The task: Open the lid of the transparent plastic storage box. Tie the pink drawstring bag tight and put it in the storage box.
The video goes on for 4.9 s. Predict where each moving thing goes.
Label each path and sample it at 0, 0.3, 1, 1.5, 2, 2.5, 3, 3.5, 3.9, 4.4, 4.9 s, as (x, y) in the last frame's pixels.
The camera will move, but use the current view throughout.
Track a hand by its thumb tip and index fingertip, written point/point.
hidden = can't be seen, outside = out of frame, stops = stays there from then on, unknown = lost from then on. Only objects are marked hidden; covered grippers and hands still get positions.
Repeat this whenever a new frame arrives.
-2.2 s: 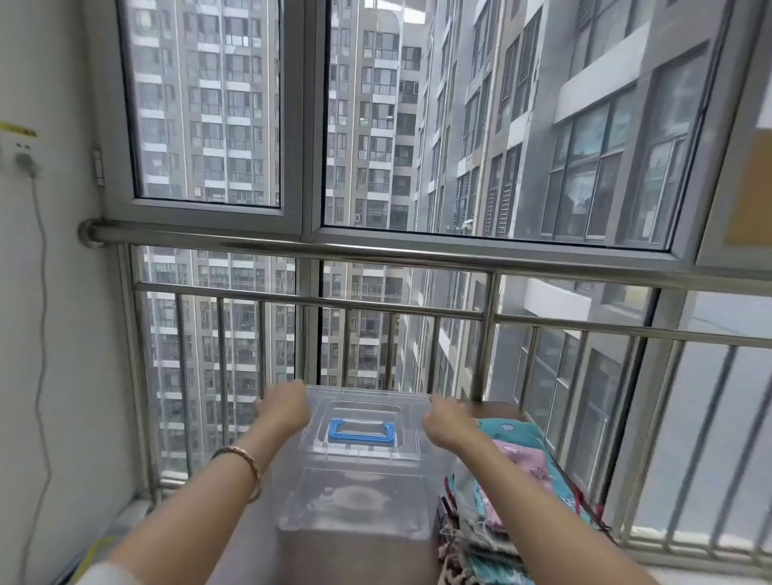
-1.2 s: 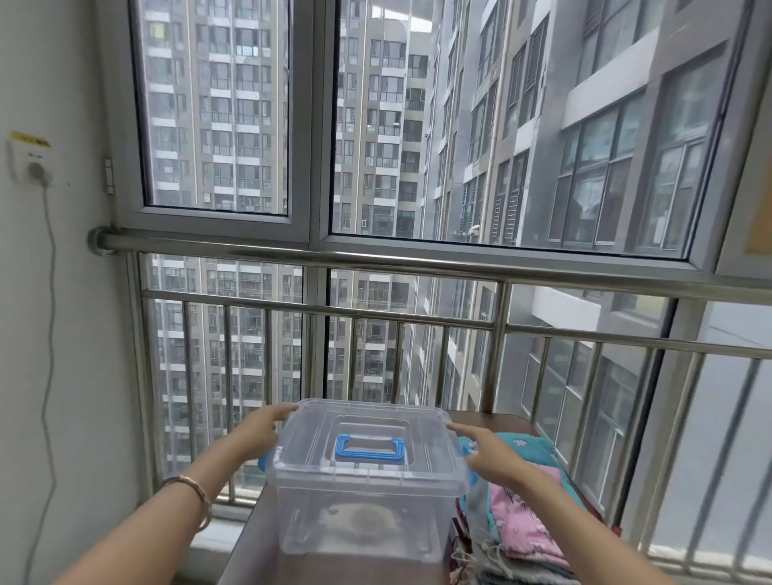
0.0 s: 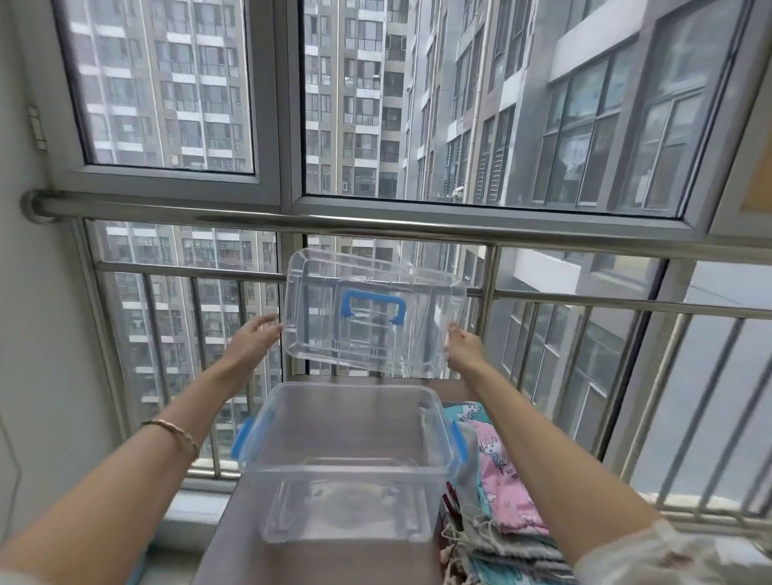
clear plastic lid with blue handle: (374, 314) (358, 319) (346, 417) stops
pink drawstring bag: (504, 485) (504, 485) (504, 485) (504, 485) (504, 485) (526, 476) (536, 453) (543, 492) (431, 537) (363, 539) (368, 536)
left hand: (281, 331)/(280, 320) (282, 328)/(285, 328) (264, 355)/(263, 393) (331, 325)/(331, 331) (505, 443)/(520, 442) (493, 510)/(500, 504) (496, 439)/(504, 445) (484, 393)/(487, 424) (396, 451)/(387, 483) (355, 442)/(346, 474) (345, 443)/(341, 471)
right hand: (451, 321)/(446, 340) (424, 318)/(443, 332) (405, 354)/(413, 378) (458, 395)/(451, 398) (526, 489)/(507, 488) (566, 514)/(557, 519) (566, 453)/(554, 459) (552, 395)/(539, 407) (468, 468)/(461, 482) (428, 530)/(426, 493) (424, 516)/(416, 515)

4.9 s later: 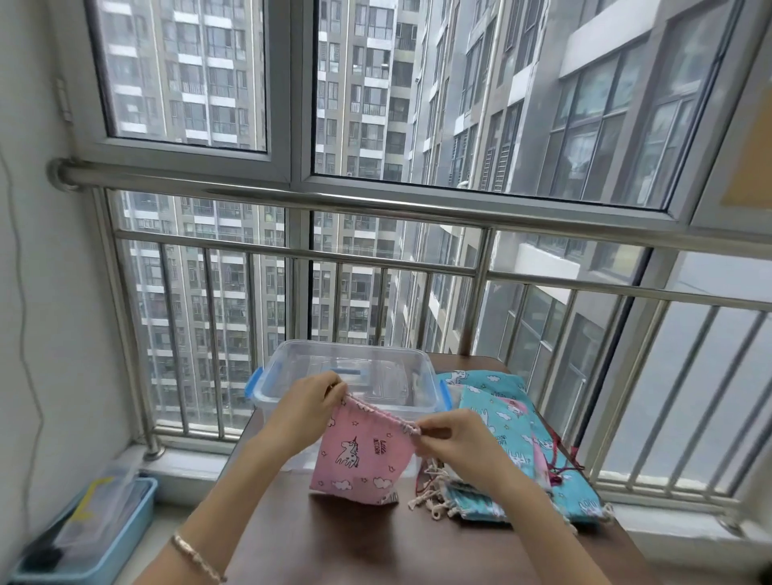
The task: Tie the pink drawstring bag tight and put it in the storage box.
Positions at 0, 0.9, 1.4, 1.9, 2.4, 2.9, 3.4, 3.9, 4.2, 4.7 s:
pink drawstring bag: (363, 452) (394, 441) (413, 446) (404, 470) (399, 475) (397, 480) (405, 472) (395, 478) stops
left hand: (346, 382)/(342, 404) (368, 372)/(370, 397) (396, 381)/(406, 373) (397, 377)/(389, 362) (425, 372)/(423, 348) (423, 387)/(427, 366) (425, 401)/(430, 394) (414, 412)/(416, 409) (406, 392)/(401, 399) (414, 397)/(423, 389)
right hand: (411, 443)/(405, 442) (474, 383)/(468, 388) (456, 389)/(462, 358) (453, 390)/(456, 370) (405, 393)/(400, 405) (416, 396)/(413, 401) (424, 381)/(419, 385) (420, 390)/(417, 392) (419, 404)/(418, 396) (410, 405)/(419, 400)

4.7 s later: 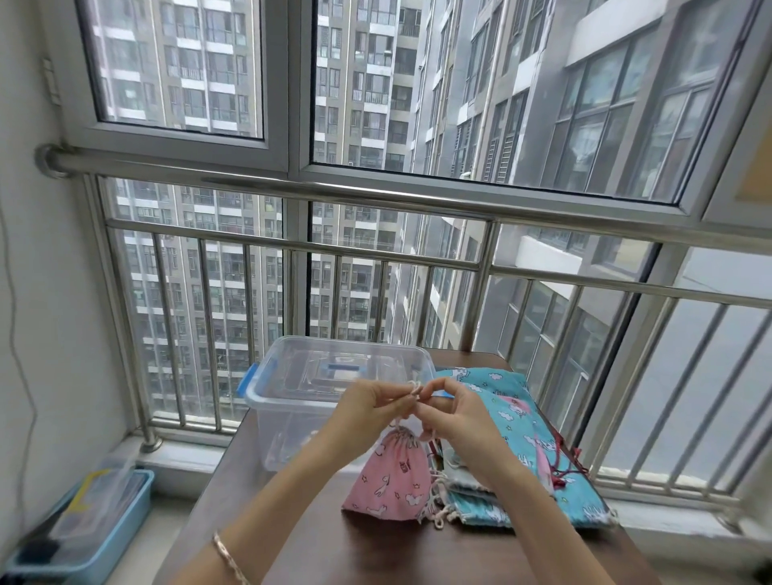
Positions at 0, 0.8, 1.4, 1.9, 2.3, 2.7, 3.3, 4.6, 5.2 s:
pink drawstring bag: (393, 479) (397, 479) (390, 500) (391, 498) (389, 500) (389, 495) (409, 493) (401, 500) (398, 499)
left hand: (414, 400)/(424, 391) (372, 381)/(381, 375) (417, 406)/(417, 402) (416, 426)/(409, 414) (410, 407)/(404, 413) (421, 403)/(413, 411) (399, 397)/(398, 398) (435, 432)/(426, 441) (416, 426)/(421, 441)
right hand: (409, 409)/(419, 403) (447, 404)/(450, 392) (411, 433)/(410, 403) (415, 425)/(409, 436) (402, 433)/(393, 413) (431, 380)/(415, 386) (420, 418)/(416, 427) (428, 407)/(425, 422) (415, 430)/(425, 423)

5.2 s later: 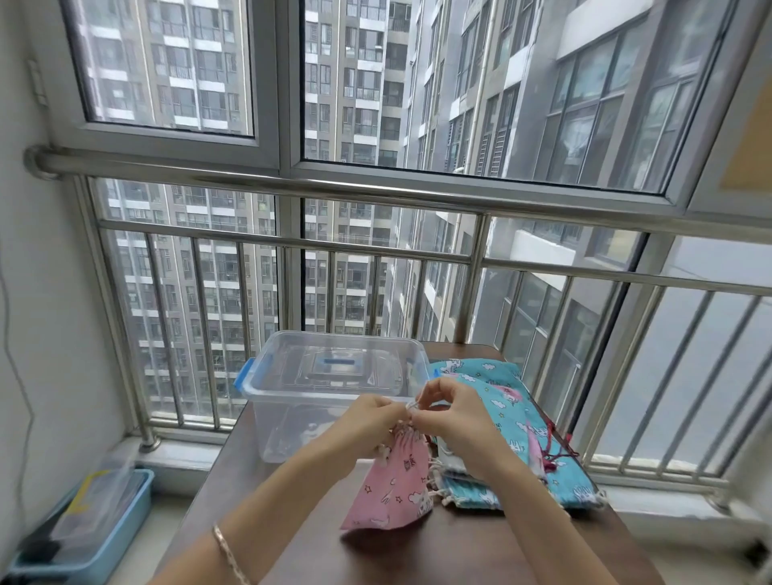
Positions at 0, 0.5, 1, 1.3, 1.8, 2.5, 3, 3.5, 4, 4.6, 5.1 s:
left hand: (409, 413)/(414, 427) (412, 414)/(416, 426) (412, 424)/(397, 442) (406, 418)/(396, 438) (413, 414)/(407, 417) (413, 409)/(408, 424) (391, 407)/(392, 409) (405, 412)/(407, 415) (416, 398)/(423, 392) (416, 409)/(422, 394) (409, 416)/(396, 393)
right hand: (408, 417)/(418, 410) (416, 424)/(420, 408) (408, 425)/(403, 431) (408, 428)/(401, 416) (414, 427)/(409, 436) (406, 417)/(407, 422) (425, 431)/(428, 436) (403, 424)/(420, 449) (400, 415)/(398, 428) (410, 430)/(404, 435) (408, 425)/(403, 410)

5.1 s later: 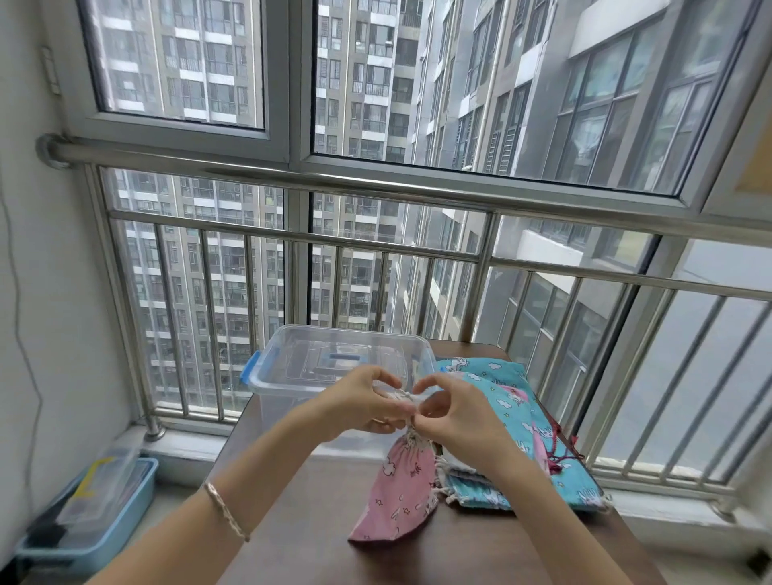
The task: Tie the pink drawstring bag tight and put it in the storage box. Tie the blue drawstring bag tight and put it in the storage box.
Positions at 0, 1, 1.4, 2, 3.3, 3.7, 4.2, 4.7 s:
pink drawstring bag: (399, 492) (398, 490) (398, 490) (400, 488) (373, 328) (361, 380) (355, 439) (355, 439)
small blue drawstring bag: (507, 420) (507, 420) (507, 420) (507, 420) (507, 420) (507, 420) (507, 420) (553, 441)
left hand: (416, 413)/(403, 390) (414, 417)/(408, 410) (422, 416)/(413, 413) (423, 415)/(419, 417) (356, 330)/(360, 314) (341, 393)/(346, 372) (356, 373)/(361, 374) (482, 424)/(482, 424)
right hand: (415, 422)/(409, 407) (414, 418)/(430, 398) (416, 434)/(428, 411) (417, 417)/(416, 411) (419, 326)/(404, 315) (396, 389)/(393, 396) (372, 372)/(367, 376) (510, 442)/(518, 440)

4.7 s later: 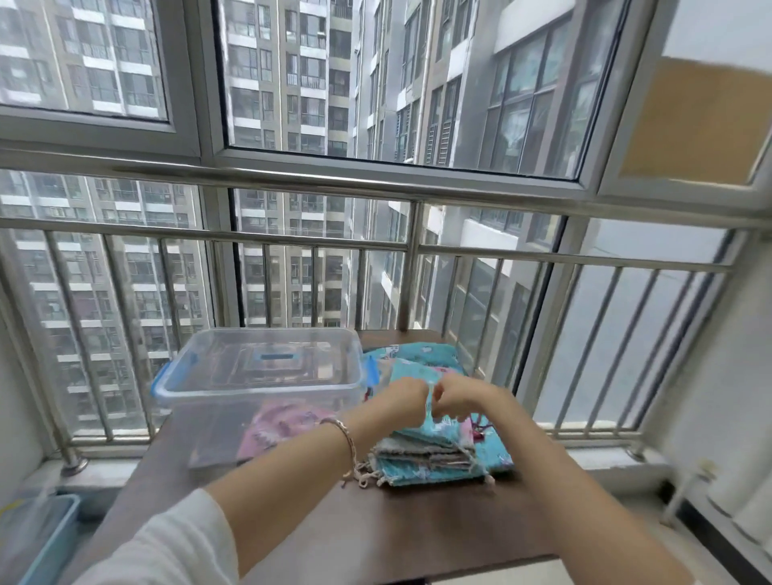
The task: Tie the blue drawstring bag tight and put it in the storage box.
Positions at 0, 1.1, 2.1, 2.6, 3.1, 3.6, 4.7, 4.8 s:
small blue drawstring bag: (431, 410) (346, 429) (210, 469) (211, 465) (250, 454) (237, 453) (210, 467) (211, 471)
left hand: (409, 406)/(411, 406) (355, 376)/(347, 385) (289, 351)/(303, 359) (326, 350)/(328, 338) (339, 376)/(333, 391) (333, 379)/(332, 395) (322, 376)/(328, 392) (322, 375)/(326, 392)
right hand: (437, 419)/(443, 417) (399, 346)/(412, 358) (347, 338)/(327, 349) (304, 362)/(300, 387) (331, 360)/(329, 369) (333, 395)/(323, 377) (323, 392)/(311, 371) (320, 389)/(313, 367)

